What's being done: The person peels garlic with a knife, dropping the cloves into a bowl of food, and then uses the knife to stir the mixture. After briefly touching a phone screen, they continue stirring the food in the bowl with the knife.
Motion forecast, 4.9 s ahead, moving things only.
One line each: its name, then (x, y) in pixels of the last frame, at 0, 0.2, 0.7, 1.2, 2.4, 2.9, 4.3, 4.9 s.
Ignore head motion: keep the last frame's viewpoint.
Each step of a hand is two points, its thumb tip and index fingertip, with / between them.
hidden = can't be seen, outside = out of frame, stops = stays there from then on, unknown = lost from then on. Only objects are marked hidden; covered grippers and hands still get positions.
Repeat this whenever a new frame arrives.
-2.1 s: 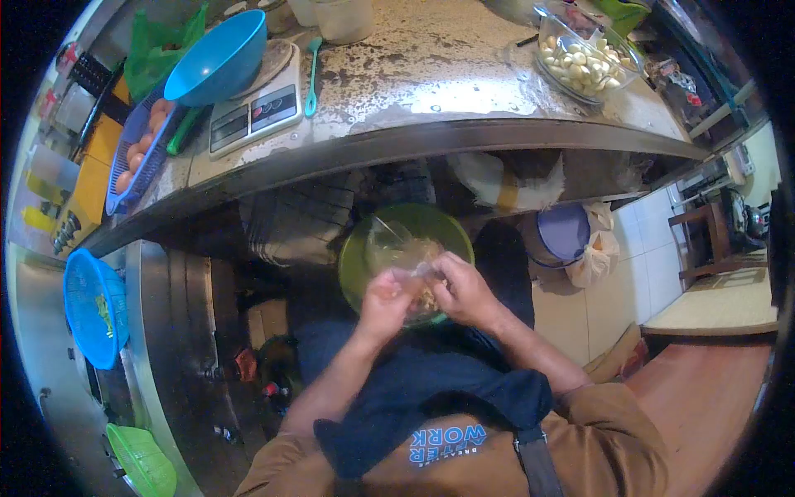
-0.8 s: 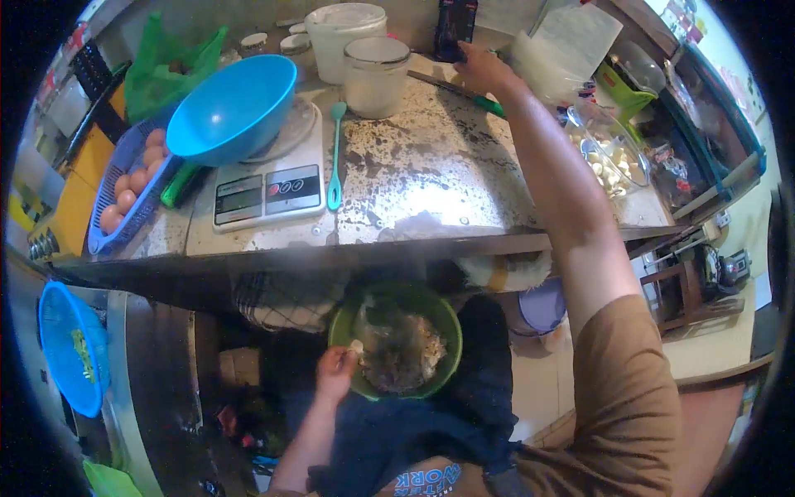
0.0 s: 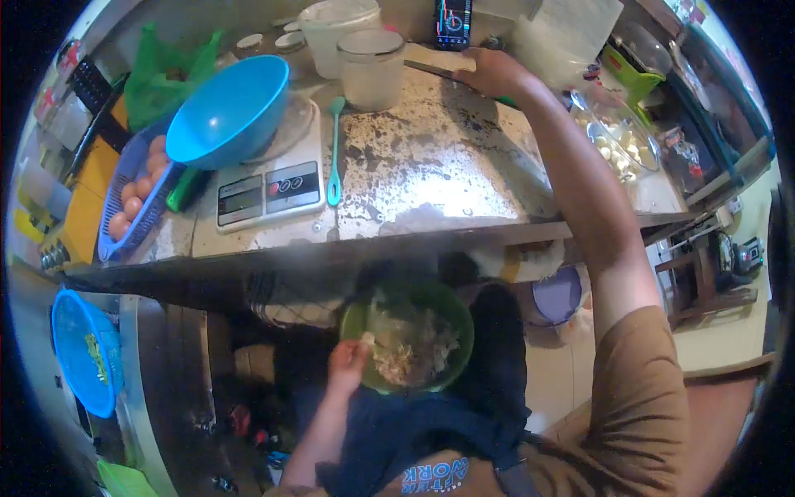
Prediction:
green-handled knife: (460, 78) (465, 79) (494, 60) (476, 16) (550, 173) (410, 341) (423, 331) (438, 309)
garlic clove: (368, 339) (367, 340) (366, 341) (367, 343) (363, 340) (396, 361) (403, 355) (401, 348)
left hand: (365, 344)/(361, 342) (365, 344)/(362, 343) (362, 343)/(358, 342) (365, 343)/(363, 345) (362, 344)/(357, 345) (404, 362)/(397, 357) (413, 349)/(409, 339) (400, 347)/(401, 326)
right hand: (464, 73)/(464, 47) (478, 98)/(473, 73) (496, 77)/(498, 49) (467, 23)/(478, 5) (559, 216)/(549, 176) (431, 364)/(429, 351) (437, 355)/(436, 348) (449, 331)/(450, 323)

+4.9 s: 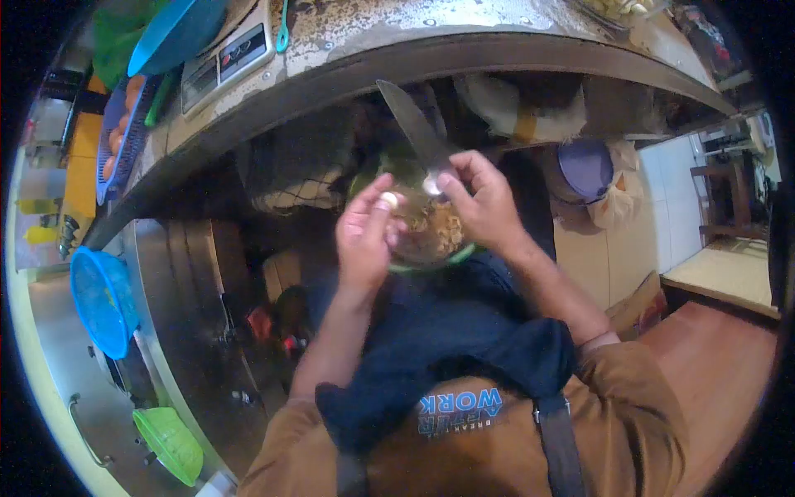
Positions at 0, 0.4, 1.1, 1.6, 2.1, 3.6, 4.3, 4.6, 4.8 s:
green-handled knife: (435, 158) (458, 190) (590, 76) hidden (495, 204) (452, 187) (444, 189) (433, 194) (429, 187)
garlic clove: (389, 200) (354, 205) (541, 114) hidden hidden hidden hidden hidden hidden
left hand: (386, 199)/(386, 176) (344, 201)/(344, 195) (417, 201)/(431, 210) (385, 221)/(387, 218) (427, 231)/(429, 215) (424, 216)/(425, 201) (413, 216)/(413, 206) (409, 213)/(407, 203) (407, 214)/(404, 203)
right hand: (443, 174)/(444, 166) (462, 202)/(471, 190) (548, 115)/(561, 109) unknown

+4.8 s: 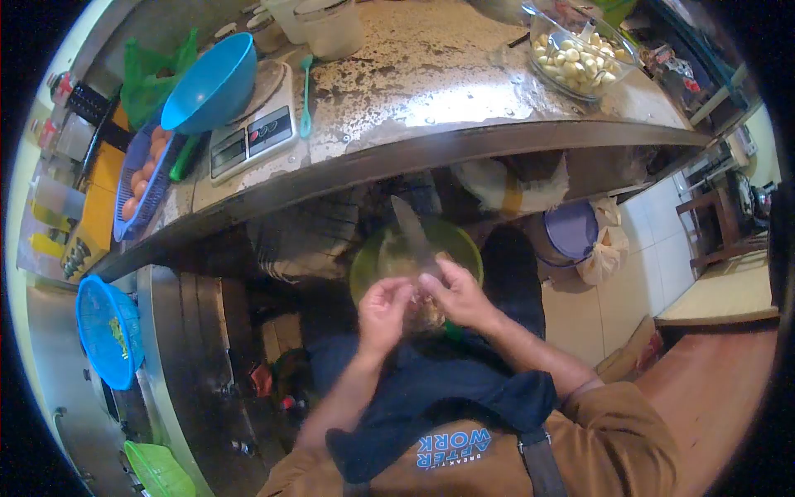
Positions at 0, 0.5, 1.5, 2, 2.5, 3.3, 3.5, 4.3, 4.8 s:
green-handled knife: (427, 262) (408, 274) (409, 272) (405, 275) (402, 274) (425, 268) (425, 267) (417, 277) (418, 277)
left hand: (408, 286)/(405, 276) (413, 291)/(409, 284) (419, 292)/(416, 287) (420, 295)/(417, 290) (422, 300)/(425, 294) (421, 293)/(414, 281) (414, 293)/(419, 284) (417, 291)/(414, 287) (420, 297)/(418, 287)
right hand: (420, 278)/(416, 270) (425, 287)/(425, 274) (429, 291)/(427, 275) (428, 295)/(424, 277) (426, 299)/(418, 274) (429, 277)/(431, 269) (430, 276)/(430, 271) (427, 284)/(427, 273) (429, 286)/(429, 274)

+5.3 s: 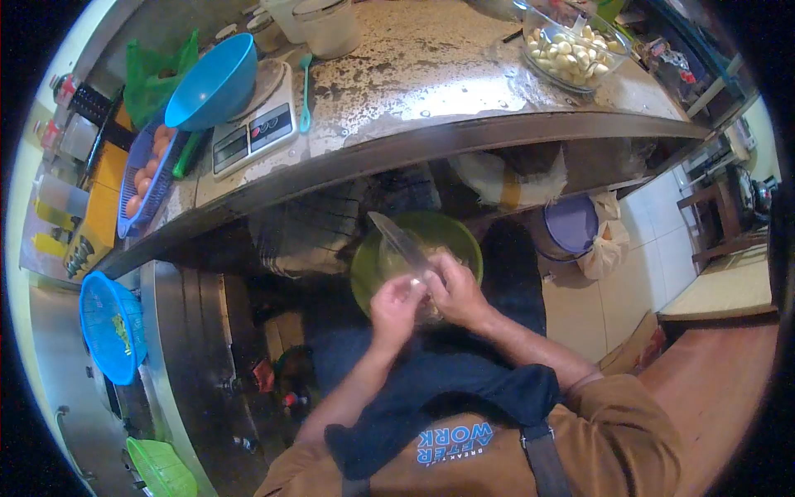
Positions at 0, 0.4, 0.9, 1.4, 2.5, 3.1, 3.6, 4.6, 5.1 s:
green-handled knife: (419, 263) (426, 257) (428, 256) (450, 263) (663, 55) (595, 94) (479, 264) (431, 272) (451, 262)
garlic clove: (415, 282) (414, 283) (405, 286) (382, 271) hidden hidden hidden hidden hidden
left hand: (419, 282)/(417, 270) (413, 281)/(413, 269) (406, 280)/(405, 268) (375, 267)/(372, 264) (448, 307)/(449, 298) (426, 296)/(425, 289) (425, 297)/(422, 285) (423, 290)/(423, 282) (421, 309)/(415, 297)
right hand: (429, 270)/(430, 261) (429, 265)/(430, 260) (431, 263)/(432, 257) (453, 267)/(454, 258) (624, 45)/(626, 51) (569, 117)/(570, 119) (472, 274)/(474, 276) (428, 289)/(435, 275) (440, 277)/(444, 274)

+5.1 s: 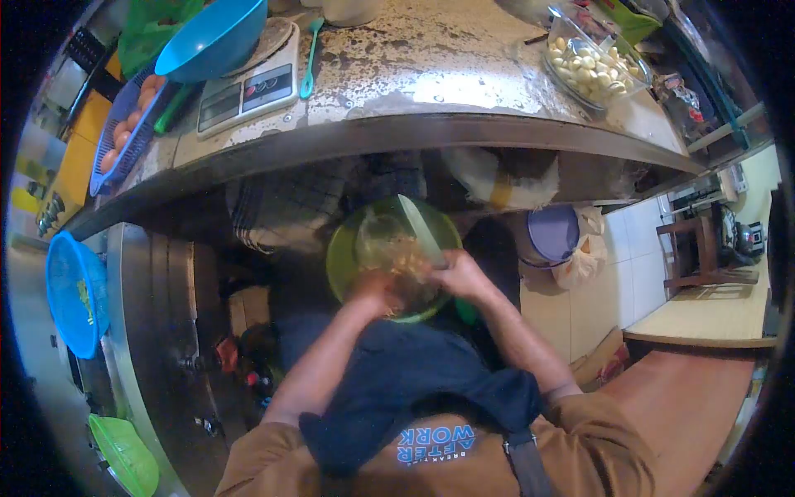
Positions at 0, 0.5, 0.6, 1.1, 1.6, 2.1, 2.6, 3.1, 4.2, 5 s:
green-handled knife: (435, 255) (426, 260) (426, 259) (422, 259) (415, 263) (395, 256) (421, 251) (454, 235) outside outside
left hand: (397, 299)/(391, 286) (395, 286)/(397, 278) (397, 283)/(398, 276) (395, 278)/(397, 269) (396, 268)/(404, 263) (394, 259)/(406, 253) (409, 265)/(423, 260) (444, 295)/(444, 294) outside outside
right hand: (422, 269)/(425, 266) (417, 271)/(418, 270) (415, 270)/(416, 270) (416, 268)/(417, 267) (405, 273)/(407, 257) (405, 277)/(400, 259) (420, 250)/(425, 218) (567, 190)/(549, 184) outside outside

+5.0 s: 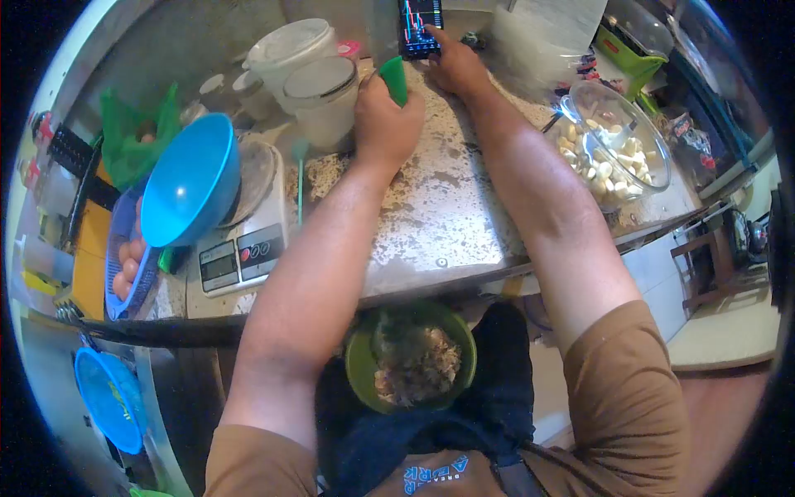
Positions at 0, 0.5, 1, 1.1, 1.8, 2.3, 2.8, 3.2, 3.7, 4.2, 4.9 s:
right hand: (423, 56)/(430, 23) (434, 51)/(438, 21) (433, 56)/(441, 40) (432, 56)/(438, 42) (434, 57)/(437, 26) (433, 58)/(430, 26) (431, 55)/(438, 42) (427, 55)/(434, 39) (428, 55)/(436, 28) stops

